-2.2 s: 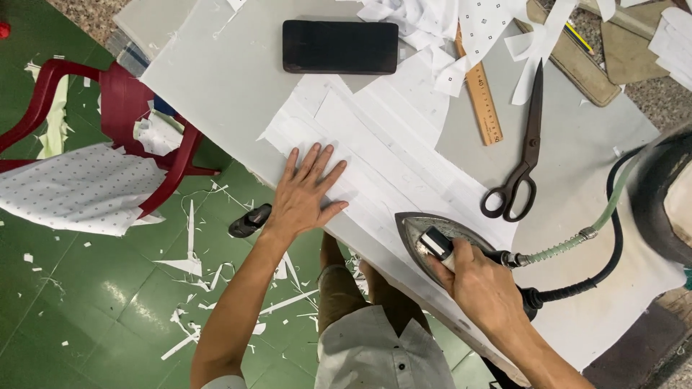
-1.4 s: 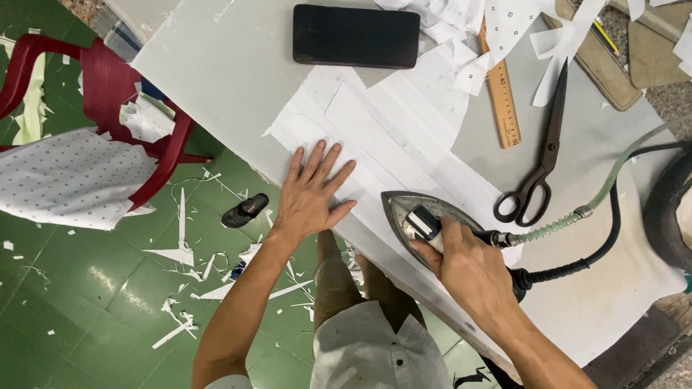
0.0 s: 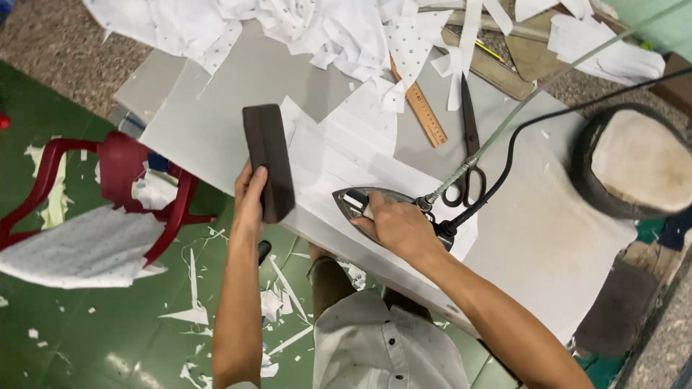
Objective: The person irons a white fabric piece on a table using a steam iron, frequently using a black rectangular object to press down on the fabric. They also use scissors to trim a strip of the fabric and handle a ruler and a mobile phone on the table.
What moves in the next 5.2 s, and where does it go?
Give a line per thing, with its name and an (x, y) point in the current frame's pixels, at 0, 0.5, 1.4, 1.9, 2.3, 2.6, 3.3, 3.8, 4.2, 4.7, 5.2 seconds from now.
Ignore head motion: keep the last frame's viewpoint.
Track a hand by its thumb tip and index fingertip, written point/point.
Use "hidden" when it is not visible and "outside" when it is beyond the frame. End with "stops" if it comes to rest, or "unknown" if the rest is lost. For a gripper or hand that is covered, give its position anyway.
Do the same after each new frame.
steam iron: (381, 214) (415, 252) (454, 280) (400, 246) (398, 242) (397, 237) (398, 230) (379, 213) (354, 196) stops
black rectangular pressing block: (268, 162) (303, 276) (356, 307) (444, 304) (464, 288) stops
left hand: (268, 161)/(256, 155) (279, 289)/(316, 259) (351, 312)/(346, 297) (454, 330)/(470, 310) (472, 295)/(488, 282) (431, 312)/(419, 307) (303, 213)/(296, 189) (315, 210)/(310, 177) (310, 206)/(303, 173) (290, 197)/(280, 166) (293, 197)/(283, 163)
right hand: (357, 223)/(374, 203) (396, 246)/(413, 239) (440, 278)/(458, 270) (380, 238)/(401, 230) (378, 235)/(396, 226) (413, 270)/(410, 235) (392, 245)/(394, 215) (371, 227)/(382, 203) (343, 210)/(357, 187) stops

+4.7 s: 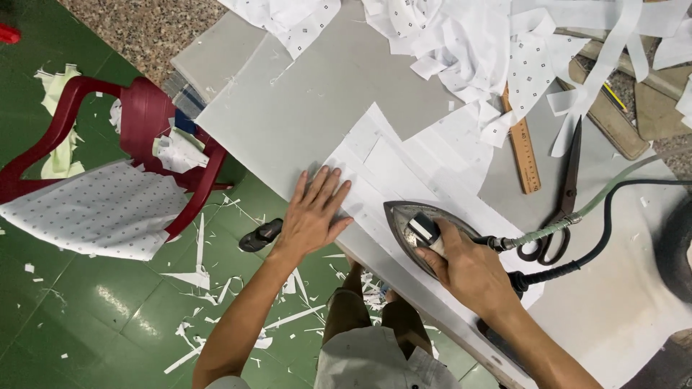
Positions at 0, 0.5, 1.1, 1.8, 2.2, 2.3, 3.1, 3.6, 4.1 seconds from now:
steam iron: (436, 241) (435, 238) (406, 212) (405, 210) (404, 210) (402, 209) (389, 198) (387, 196) (398, 213)
left hand: (356, 217)/(353, 182) (358, 216)/(356, 179) (358, 215)/(353, 178) (344, 205)/(339, 170) (342, 203)/(339, 169) (342, 203)/(338, 169) (340, 206)/(338, 171) (338, 202)/(337, 170) (335, 199)/(337, 171)
right hand: (422, 252)/(437, 223) (419, 251)/(438, 225) (389, 218)/(412, 201) (390, 216)/(411, 200) (389, 216)/(410, 200) (388, 214)/(409, 198) (373, 201)/(395, 186) (372, 200)/(394, 185) (381, 214)/(402, 200)

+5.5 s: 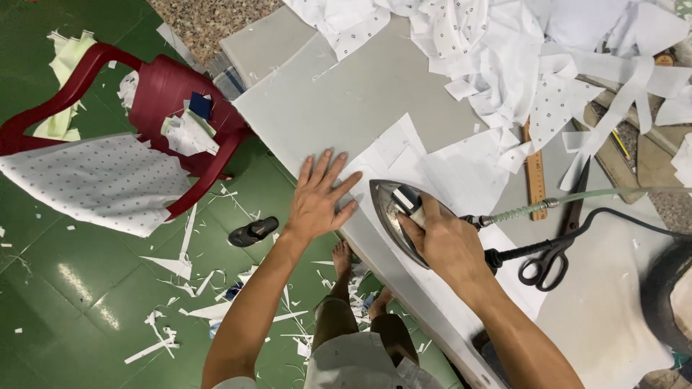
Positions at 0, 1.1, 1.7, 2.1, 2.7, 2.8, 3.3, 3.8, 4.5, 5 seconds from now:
steam iron: (415, 221) (393, 202) (376, 183) (365, 172) (371, 183) (372, 182) (381, 196) (375, 189) (357, 168) (367, 177)
black rectangular pressing block: (492, 356) (502, 341) (448, 277) (450, 278) (446, 279) (447, 279) (448, 284) (452, 289) (448, 284) (446, 283)
left hand: (359, 200)/(364, 174) (497, 363)/(530, 341) (433, 297)/(470, 284) (452, 317)/(478, 279) (460, 317)/(476, 274) (461, 315)/(475, 273) (469, 316)/(472, 278) (436, 292)/(433, 276) (436, 276)/(424, 242) (475, 327)/(480, 279)
right hand: (404, 222)/(423, 200) (366, 182)/(392, 172) (350, 166)/(377, 152) (340, 151)/(369, 145) (347, 158)/(373, 154) (354, 159)/(375, 155) (359, 179)/(374, 152) (350, 172)/(377, 167) (331, 150)/(359, 141) (344, 155)/(369, 148)

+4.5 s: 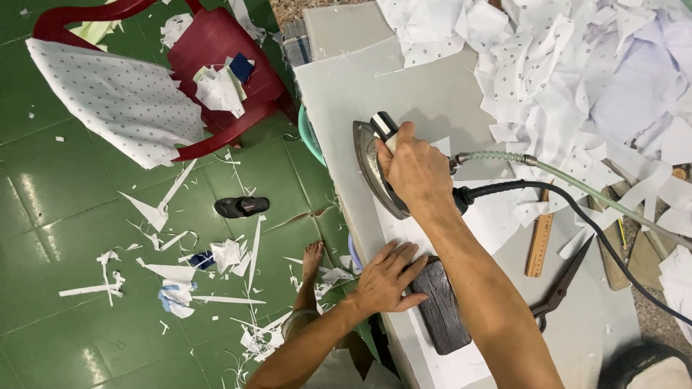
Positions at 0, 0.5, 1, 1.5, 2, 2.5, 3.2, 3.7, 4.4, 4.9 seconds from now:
steam iron: (393, 168) (398, 179) (402, 199) (391, 178) (380, 160) (386, 151) (488, 258) (430, 255) (459, 343) (466, 354)
black rectangular pressing block: (440, 306) (435, 306) (431, 306) (425, 280) (425, 273) (405, 249) (386, 168) (376, 151) (402, 226) (383, 179)
left hand: (430, 295)/(428, 259) (451, 357)/(468, 312) (425, 322)/(458, 317) (424, 317)/(454, 291) (428, 311)/(456, 285) (424, 292)/(429, 287) (365, 182)/(409, 177) (359, 163)/(404, 155) (387, 233)/(426, 231) (361, 192)/(409, 182)
right hand: (376, 142)/(403, 144) (386, 151)/(409, 153) (387, 175)/(413, 179) (376, 153)/(400, 160) (366, 135)/(391, 136) (367, 129)/(388, 133) (471, 252)/(495, 253) (411, 240)/(430, 230) (446, 331)/(460, 332) (452, 345)/(472, 340)

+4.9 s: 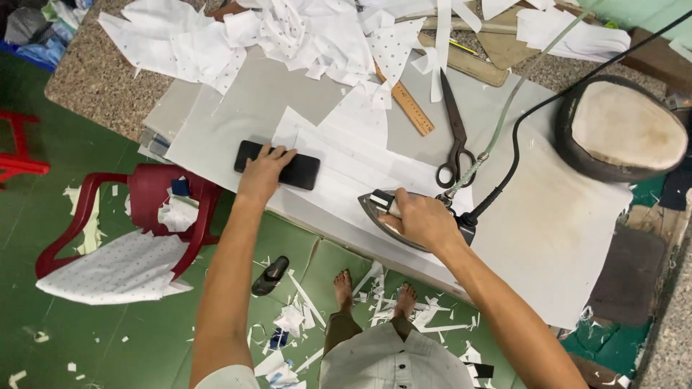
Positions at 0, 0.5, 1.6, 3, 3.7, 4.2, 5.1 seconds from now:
steam iron: (404, 218) (402, 217) (407, 223) (395, 209) (338, 182) (362, 196) (292, 165)
black rectangular pressing block: (278, 165) (250, 149) (308, 174) (274, 165) (252, 158) (278, 168) (207, 127)
left hand: (273, 186)/(295, 152) (248, 169)/(268, 135) (307, 190)/(327, 163) (276, 183)/(291, 149) (256, 169)/(269, 142) (282, 181)/(295, 153) (227, 137)/(201, 112)
right hand: (386, 221)/(403, 206) (383, 220)/(405, 208) (387, 220)/(404, 210) (376, 210)/(394, 198) (318, 177)/(335, 171) (344, 192)/(361, 187) (275, 166)/(296, 160)

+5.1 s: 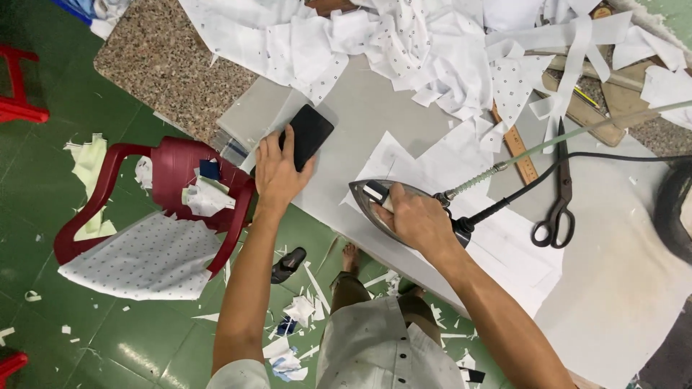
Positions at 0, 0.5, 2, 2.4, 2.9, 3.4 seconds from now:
steam iron: (396, 210) (392, 207) (514, 291) (533, 305) (501, 278) (444, 212)
black rectangular pressing block: (294, 143) (294, 142) (414, 223) (417, 226) (374, 192) (352, 174)
left hand: (313, 156)/(290, 126) (314, 155)/(290, 124) (407, 243)/(438, 216) (411, 248)/(440, 218) (369, 216)/(397, 182) (346, 197)/(376, 164)
right hand: (378, 209)/(399, 203) (372, 207)/(392, 196) (496, 288)/(511, 278) (516, 300)/(529, 295) (484, 272)/(499, 264) (424, 193)/(444, 197)

